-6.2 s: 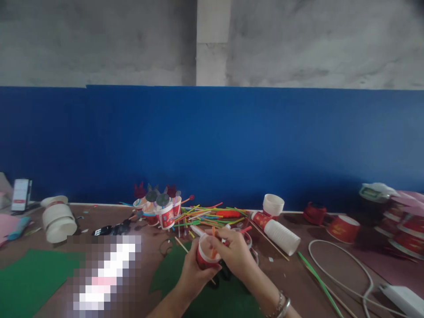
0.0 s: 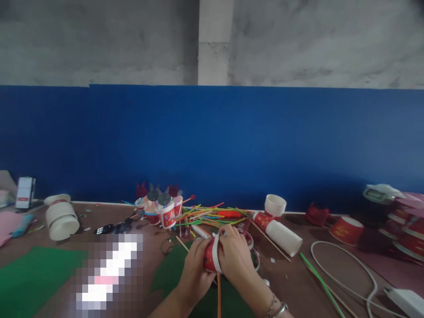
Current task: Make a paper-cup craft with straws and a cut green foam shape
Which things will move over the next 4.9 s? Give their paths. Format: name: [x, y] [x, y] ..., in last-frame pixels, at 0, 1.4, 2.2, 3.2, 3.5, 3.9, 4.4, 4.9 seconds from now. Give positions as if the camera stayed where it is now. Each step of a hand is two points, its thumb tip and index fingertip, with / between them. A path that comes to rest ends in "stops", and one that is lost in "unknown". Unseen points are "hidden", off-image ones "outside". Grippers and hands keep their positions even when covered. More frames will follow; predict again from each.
red paper cup: [212, 254] [206, 245] [206, 244] [206, 247] [210, 252] [210, 253] [216, 262] [214, 265]
orange straw: [219, 295] [181, 272] [200, 283] [179, 273] [183, 283] [184, 279] [187, 266] [190, 255]
left hand: [213, 262]/[213, 239] [218, 261]/[214, 238] [208, 252]/[203, 234] [217, 261]/[214, 242] [219, 265]/[216, 243] [224, 271]/[221, 243] [225, 277]/[219, 247] [219, 278]/[222, 266]
right hand: [223, 242]/[216, 245] [222, 222]/[219, 236] [218, 243]/[222, 248] [214, 229]/[214, 236] [226, 220]/[228, 228] [219, 235]/[218, 236] [216, 251]/[214, 247] [216, 252]/[213, 247]

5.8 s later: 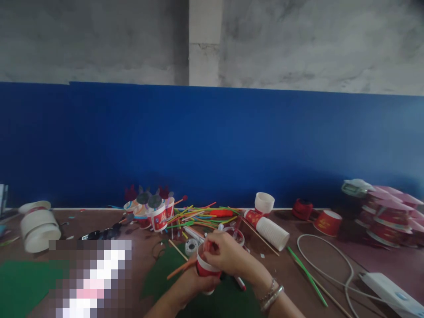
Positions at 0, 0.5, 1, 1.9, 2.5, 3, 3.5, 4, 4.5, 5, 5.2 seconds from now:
red paper cup: [208, 268] [206, 268] [206, 266] [199, 255] [206, 266] [201, 270] [204, 257] [202, 252] [186, 241] [194, 245] [199, 248]
orange straw: [181, 269] [181, 263] [182, 266] [178, 259] [177, 249] [181, 247] [185, 236] [178, 244] [165, 251] [171, 249] [176, 248]
pink-red straw: [209, 246] [207, 247] [206, 248] [196, 231] [198, 245] [200, 251] [208, 243] [204, 242] [185, 226] [212, 218] [203, 237]
left hand: [219, 282]/[220, 262] [216, 274]/[215, 258] [216, 276]/[216, 255] [202, 257]/[209, 249] [188, 236]/[202, 240] [198, 242]/[199, 247] [206, 261]/[205, 238] [213, 262]/[206, 245] [197, 242]/[192, 237] [205, 251]/[199, 239] [208, 257]/[200, 244]
right hand: [210, 253]/[209, 257] [215, 254]/[212, 256] [210, 252]/[205, 244] [218, 247]/[206, 237] [220, 244]/[215, 253] [215, 248]/[204, 244] [206, 241]/[204, 244] [208, 236]/[204, 233] [207, 233]/[211, 250] [211, 221]/[211, 228] [209, 225]/[214, 237]

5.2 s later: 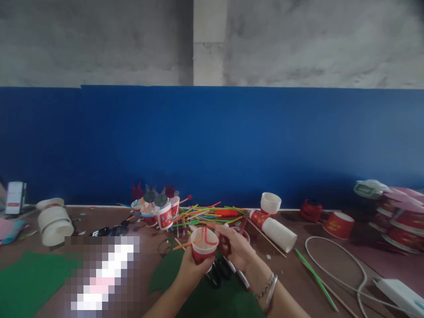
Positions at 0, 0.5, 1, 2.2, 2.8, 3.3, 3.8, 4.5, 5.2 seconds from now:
red paper cup: [204, 246] [205, 249] [209, 249] [213, 255] [215, 253] [215, 253] [218, 256] [216, 252] [218, 258]
orange straw: [182, 246] [183, 246] [190, 228] [205, 230] [208, 232] [211, 233] [210, 230] stops
pink-red straw: [209, 236] [211, 225] [215, 224] [218, 230] [224, 226] [222, 230] [227, 223] [218, 228] [218, 231]
left hand: [213, 256]/[206, 243] [215, 251]/[209, 241] [191, 230]/[197, 224] [215, 229]/[218, 233] [216, 233]/[215, 237] [217, 238]/[209, 238] [218, 238]/[217, 240] [219, 227]/[218, 231] [219, 227]/[218, 231]
right hand: [214, 224]/[220, 236] [215, 223]/[212, 230] [218, 222]/[220, 232] [213, 235]/[218, 243] [214, 229]/[217, 237] [215, 225]/[219, 234] [214, 227]/[216, 233] [222, 221]/[219, 232] [220, 220]/[218, 229]

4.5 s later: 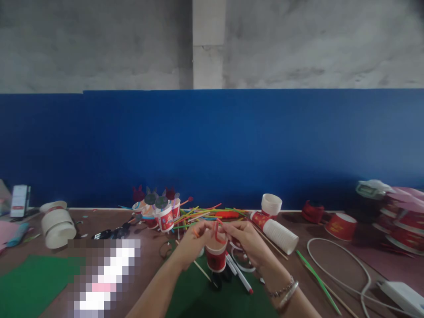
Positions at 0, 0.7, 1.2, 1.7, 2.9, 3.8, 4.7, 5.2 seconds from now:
red paper cup: [216, 254] [219, 260] [217, 262] [220, 243] [216, 249] [216, 235] [197, 231] [189, 231]
orange straw: [208, 227] [210, 229] [208, 227] [206, 225] [209, 225] [194, 231] [174, 230] [170, 226]
pink-red straw: [218, 231] [219, 233] [221, 231] [227, 221] [224, 226] [221, 222] [212, 211] [199, 211]
left hand: [219, 229]/[218, 233] [219, 229]/[218, 233] [219, 232]/[218, 234] [206, 220]/[211, 218] [219, 241]/[214, 215] [228, 251]/[224, 230] [205, 231]/[196, 224] unknown
right hand: [222, 223]/[220, 234] [220, 222]/[219, 231] [218, 234]/[215, 229] [224, 216]/[218, 217] [219, 220]/[217, 227] [228, 223]/[223, 210] [235, 217]/[229, 213] [240, 220]/[234, 219]

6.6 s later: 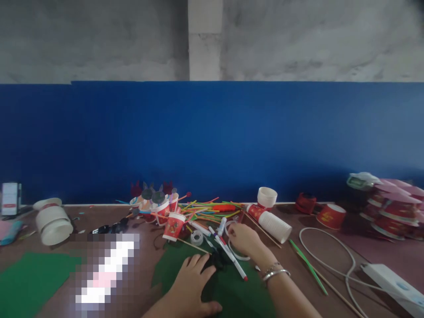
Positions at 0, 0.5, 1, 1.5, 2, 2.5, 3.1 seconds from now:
small clear tape roll: [197, 238] [197, 238] [195, 237] [201, 232] [223, 297] stops
left hand: [221, 314]/[217, 270] [200, 271]/[206, 259] [193, 268]/[199, 265] [202, 283]/[206, 263] [209, 285]/[215, 261] outside/[223, 291] [224, 317]/[224, 289]
right hand: [232, 234]/[229, 237] [237, 237]/[233, 239] [197, 243]/[195, 230] [198, 242]/[202, 227] [234, 317]/[217, 286] [241, 245]/[236, 246] [223, 237]/[224, 243]

